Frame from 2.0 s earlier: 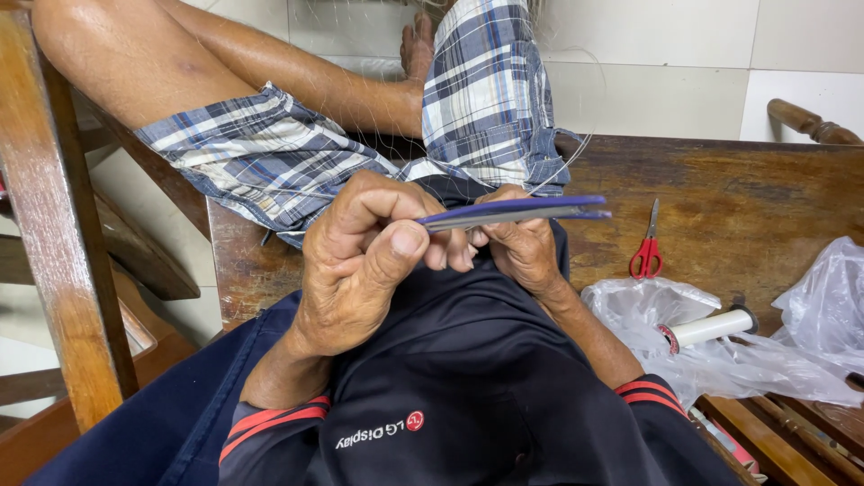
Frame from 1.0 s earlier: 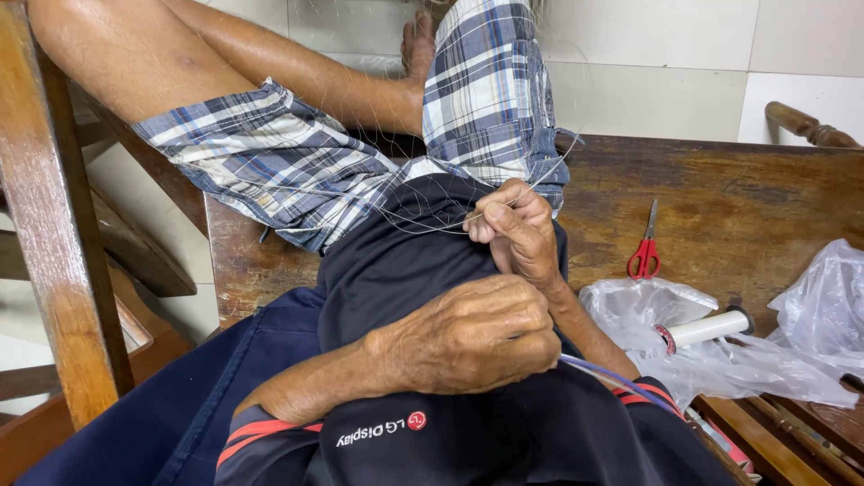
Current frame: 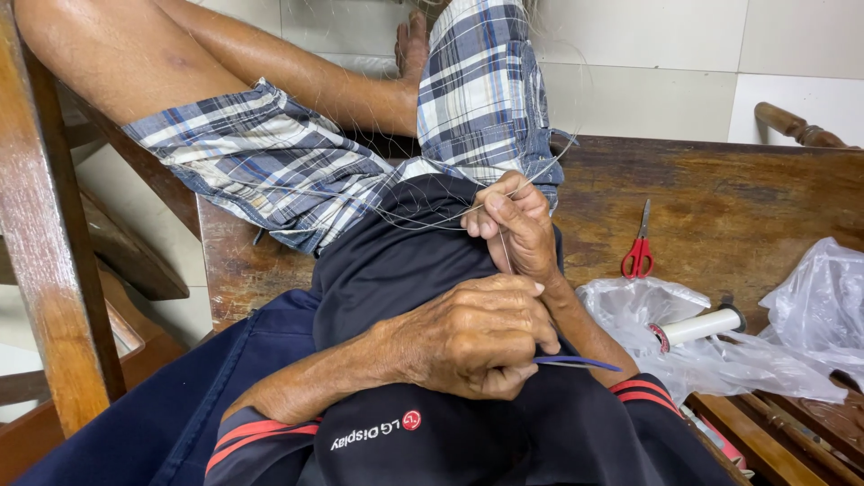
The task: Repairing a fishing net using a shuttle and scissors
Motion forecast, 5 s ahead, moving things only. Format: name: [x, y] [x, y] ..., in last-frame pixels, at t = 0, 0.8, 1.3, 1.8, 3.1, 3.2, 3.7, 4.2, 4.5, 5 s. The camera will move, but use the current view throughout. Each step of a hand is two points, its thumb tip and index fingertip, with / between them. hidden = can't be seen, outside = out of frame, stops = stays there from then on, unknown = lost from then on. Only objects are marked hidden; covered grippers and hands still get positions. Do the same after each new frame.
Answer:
purple netting shuttle: [547, 359] [553, 354] [529, 336] [523, 317] [473, 283] [463, 279] [485, 329] [511, 328] [511, 320] [485, 247]
left hand: [535, 356]/[514, 366] [551, 362]/[518, 361] [526, 341]/[502, 348] [521, 329]/[488, 349] [476, 286]/[473, 288] [459, 280]/[456, 285] [487, 327]/[471, 325] [482, 315]/[483, 327] [504, 314]/[484, 323] [482, 252]/[466, 265]
right hand: [492, 197]/[487, 203] [484, 198]/[477, 196] [492, 191]/[485, 189] [495, 189]/[486, 186] [506, 179]/[499, 176] [508, 181]/[501, 178] [504, 180]/[501, 184] [499, 178]/[495, 185] [503, 180]/[495, 183] [495, 182]/[488, 182]

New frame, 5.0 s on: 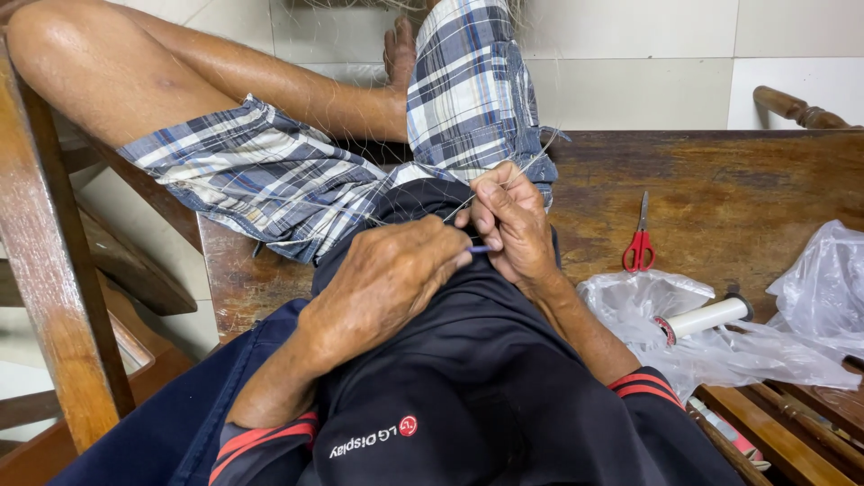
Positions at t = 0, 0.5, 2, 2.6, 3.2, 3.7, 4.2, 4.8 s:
purple netting shuttle: [473, 250] hidden [479, 249] [494, 243] [538, 296] [537, 305] [559, 338] [599, 417]
clear nylon fishing net: [425, 197] [414, 178] [409, 178] [408, 183] [407, 212] stops
left hand: [469, 255]/[455, 269] [449, 216]/[449, 222] [470, 233]/[464, 230] [480, 242]/[488, 230] [523, 276]/[539, 274] [535, 303]/[530, 298] [611, 366]/[604, 376] [597, 403]/[597, 401]
right hand: [483, 184]/[477, 184] [481, 192]/[474, 190] [469, 202]/[462, 208] [467, 201]/[462, 207] [473, 203]/[462, 208] [479, 197]/[485, 207] [479, 202]/[481, 212] [491, 215]/[485, 213]

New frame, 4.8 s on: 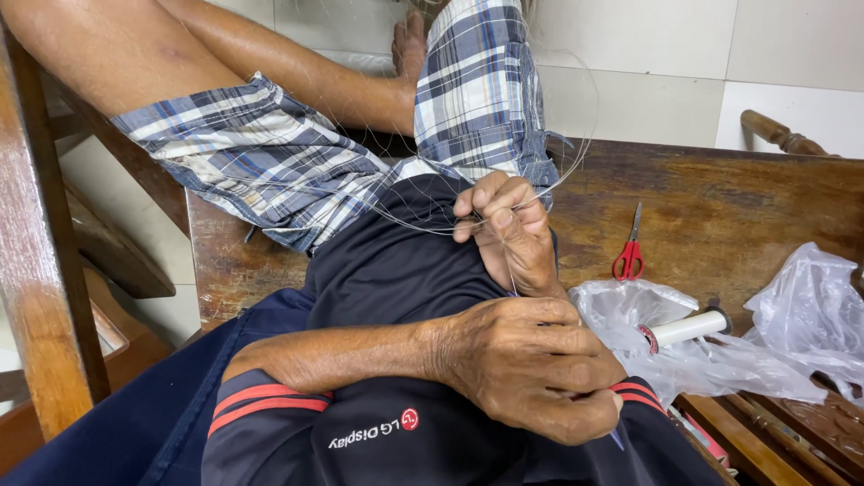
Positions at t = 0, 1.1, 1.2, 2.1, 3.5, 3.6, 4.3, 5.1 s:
purple netting shuttle: [607, 421] [615, 402] [615, 399] [625, 415] [396, 243] [382, 241] [338, 191] [325, 187]
clear nylon fishing net: [421, 207] [410, 220] [410, 221] [405, 217] [440, 193] [431, 204] stops
left hand: [607, 408]/[605, 405] [609, 386]/[610, 381] [602, 373]/[609, 373] [615, 377]/[619, 391] [343, 271]/[357, 253] [332, 267]/[349, 245] [272, 189]/[296, 165] [323, 191]/[343, 175]
right hand: [501, 215]/[493, 214] [493, 221]/[484, 224] [495, 218]/[484, 222] [483, 226]/[483, 234] [493, 198]/[494, 214] [490, 197]/[492, 212] [491, 199]/[497, 210] [497, 200]/[501, 207]

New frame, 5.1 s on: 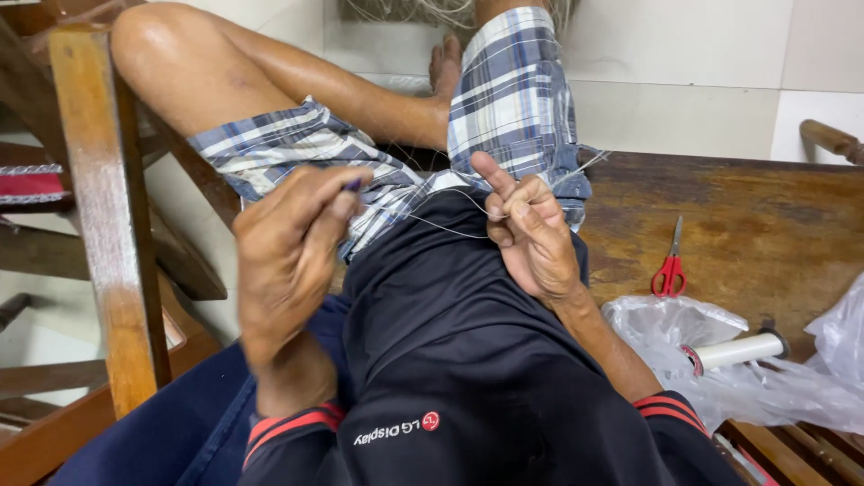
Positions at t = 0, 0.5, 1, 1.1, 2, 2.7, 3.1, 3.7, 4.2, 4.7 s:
purple netting shuttle: [351, 186] [457, 364] [436, 375] [443, 374] [513, 391] [525, 346] [511, 199] [450, 210] [419, 212] [404, 212]
clear nylon fishing net: [448, 208] [452, 203] [452, 205] [453, 206] [462, 206] [457, 206] [529, 189] [483, 224] [465, 229] [461, 231]
left hand: [349, 191]/[367, 176] [438, 380]/[461, 343] [440, 382]/[431, 366] [442, 377]/[438, 361] [504, 390]/[499, 386] [522, 357]/[524, 336] [524, 207]/[523, 190] [467, 219]/[470, 203] [442, 218]/[442, 205] [427, 220]/[427, 206]
right hand: [515, 203]/[520, 210] [523, 205]/[527, 214] [521, 209]/[525, 217] [521, 208]/[525, 216] [539, 207]/[538, 216] [535, 204]/[524, 206] [550, 201]/[540, 189] [537, 225]/[532, 211] [510, 240]/[507, 233] [515, 238]/[509, 237]

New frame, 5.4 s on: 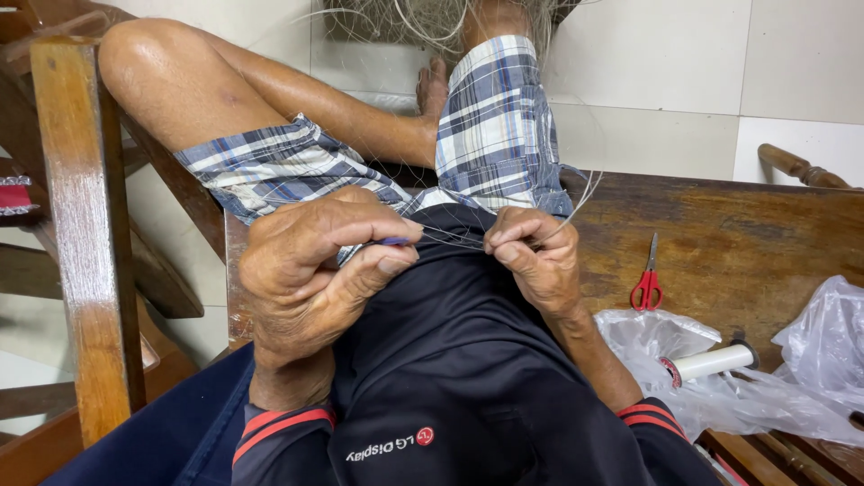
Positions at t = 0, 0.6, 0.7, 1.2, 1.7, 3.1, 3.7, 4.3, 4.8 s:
purple netting shuttle: [389, 242] [494, 202] [490, 191] [487, 165] [473, 75] [441, 69] [449, 73] [456, 78] [457, 83]
red-handled scissors: [648, 277] [648, 277] [648, 277] [648, 277] [647, 275] [595, 158] [467, 151] [461, 144] [457, 144]
clear nylon fishing net: [452, 236] [498, 210] [436, 79] [449, 27] [517, 33] [497, 33] stops
left hand: [414, 249]/[408, 232] [505, 217]/[500, 195] [501, 204]/[497, 186] [500, 177]/[492, 161] [476, 93]/[466, 93] [445, 87]/[432, 90] [452, 90]/[441, 90] [456, 94]/[436, 106] [458, 100]/[444, 109]
right hand: [500, 247]/[498, 242] [547, 194]/[532, 166] [551, 203]/[540, 183] [650, 279]/[684, 299] [636, 284]/[656, 281] [596, 193]/[592, 150] [505, 168]/[507, 135] [504, 154]/[505, 129] [498, 146]/[497, 134]

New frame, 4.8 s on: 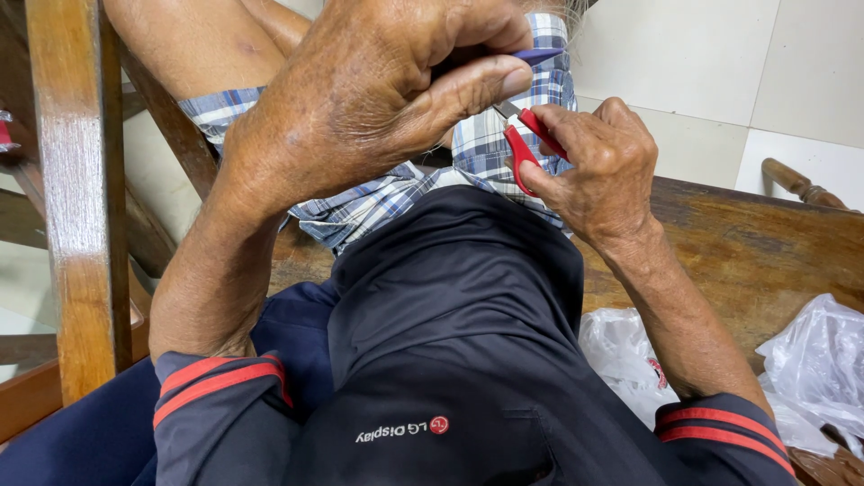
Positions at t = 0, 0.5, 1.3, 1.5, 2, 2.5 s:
purple netting shuttle: [524, 57] [521, 65] [320, 146] [324, 148] [176, 177] [190, 156]
red-handled scissors: [517, 124] [527, 128] [677, 249] [677, 250] [671, 249] [673, 257]
clear nylon fishing net: [547, 16] [551, 11] outside stops
left hand: [523, 76]/[503, 84] [529, 76]/[511, 79] [327, 156]/[324, 151] [330, 157]/[328, 153] [141, 143]/[157, 138] [220, 150]/[228, 154]
right hand: [531, 133]/[532, 120] [535, 144]/[538, 123] [662, 260]/[684, 258] [656, 260]/[691, 262] [653, 268]/[659, 267] [501, 116]/[501, 118]

